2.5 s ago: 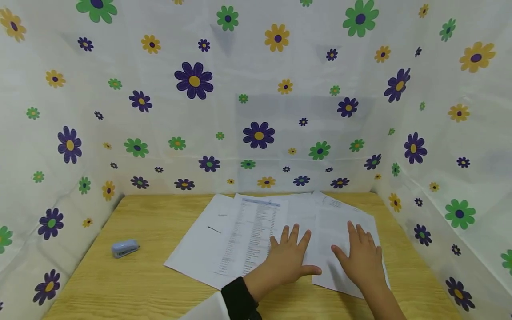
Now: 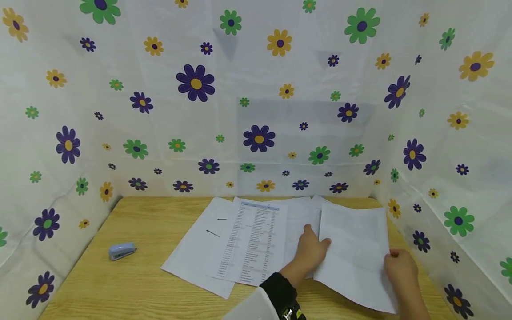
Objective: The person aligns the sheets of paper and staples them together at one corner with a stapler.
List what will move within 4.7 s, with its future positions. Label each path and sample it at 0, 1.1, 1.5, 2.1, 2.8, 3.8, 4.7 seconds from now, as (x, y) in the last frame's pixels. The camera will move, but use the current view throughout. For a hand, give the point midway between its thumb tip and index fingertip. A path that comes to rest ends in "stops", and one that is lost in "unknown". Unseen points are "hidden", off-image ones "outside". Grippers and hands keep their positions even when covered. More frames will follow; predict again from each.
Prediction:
white sheet with faint gray blocks: (354, 254) (280, 259) (266, 268) (260, 274) stops
printed table sheet with wide blue header: (320, 203) (320, 203) (320, 203) (320, 203) (320, 203) (320, 203) (340, 243)
left hand: (306, 226) (235, 244) (223, 253) (220, 256) (219, 259) (233, 243) (318, 270)
right hand: (374, 248) (301, 238) (287, 248) (283, 253) (282, 256) (317, 234) (348, 239)

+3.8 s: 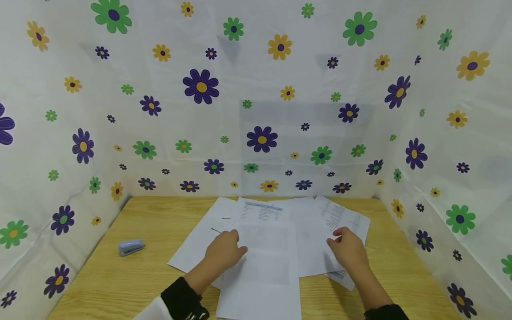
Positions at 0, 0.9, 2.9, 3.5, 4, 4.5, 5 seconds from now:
printed table sheet with wide blue header: (342, 225) (340, 238) (382, 240) (362, 236) (328, 224) (286, 231) (267, 255)
left hand: (237, 240) (320, 268) (328, 240) (317, 233) (287, 215) (251, 219) (232, 241)
right hand: (320, 233) (350, 238) (399, 259) (377, 249) (345, 232) (311, 230) (290, 242)

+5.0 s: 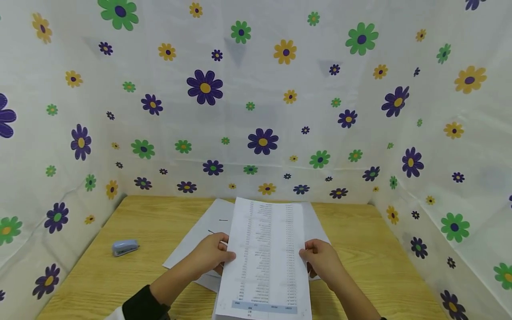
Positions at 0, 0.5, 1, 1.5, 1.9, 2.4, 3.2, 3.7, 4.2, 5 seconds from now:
printed table sheet with wide blue header: (266, 258) (258, 268) (257, 272) (257, 272) (257, 273) (257, 272) (258, 274) (267, 278) stops
white sheet with faint show-through print: (314, 226) (314, 226) (314, 226) (314, 226) (314, 226) (314, 226) (314, 226) (314, 226) (314, 226) (317, 239)
left hand: (230, 244) (222, 259) (221, 262) (219, 264) (218, 264) (219, 259) (220, 260) (237, 240) (268, 214) (268, 209)
right hand: (289, 245) (282, 257) (280, 260) (282, 260) (282, 260) (280, 258) (280, 258) (306, 242) (318, 247) (314, 251)

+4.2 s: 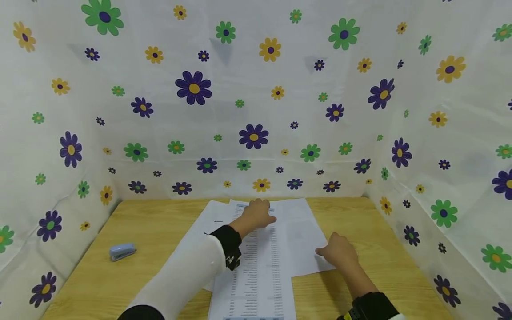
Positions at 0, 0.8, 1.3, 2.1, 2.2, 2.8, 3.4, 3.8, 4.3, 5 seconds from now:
white sheet with faint show-through print: (299, 236) (300, 235) (299, 237) (306, 232) (307, 230) (322, 222) (331, 210) (327, 207) (289, 211) (254, 249)
left hand: (263, 211) (263, 207) (266, 204) (271, 193) (271, 192) (289, 182) (295, 190) (288, 196) (253, 200) (219, 232)
right hand: (313, 242) (309, 246) (311, 233) (324, 227) (325, 227) (339, 214) (347, 208) (342, 207) (312, 208) (280, 239)

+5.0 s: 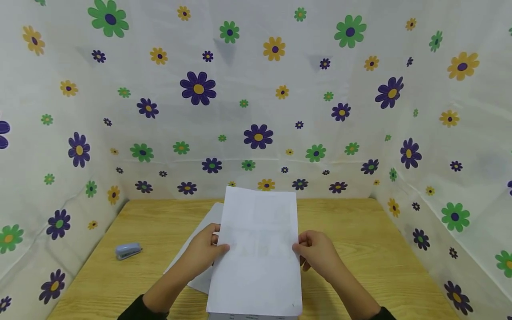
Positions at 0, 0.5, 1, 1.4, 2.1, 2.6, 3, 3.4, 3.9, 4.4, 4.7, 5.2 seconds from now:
white sheet with faint show-through print: (258, 250) (254, 266) (255, 273) (256, 275) (260, 277) stops
left hand: (222, 233) (218, 257) (220, 266) (219, 267) (221, 268) (220, 256) (226, 224) (232, 217) (230, 216) (228, 214) (228, 206) (229, 201)
right hand: (284, 240) (278, 260) (279, 268) (281, 270) (284, 268) (288, 255) (290, 222) (287, 218) (282, 219) (283, 214) (284, 206) (283, 196)

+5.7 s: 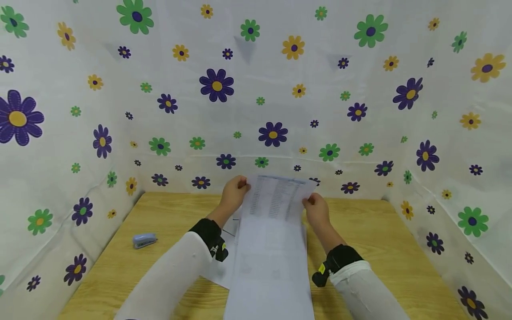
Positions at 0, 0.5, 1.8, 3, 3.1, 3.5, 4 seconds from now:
printed table sheet with narrow blue header: (275, 201) (277, 185) (274, 260) (271, 275) stops
left hand: (243, 183) (241, 167) (239, 227) (235, 249) (235, 249) (234, 245) (235, 245)
right hand: (294, 195) (299, 177) (296, 235) (294, 252) stops

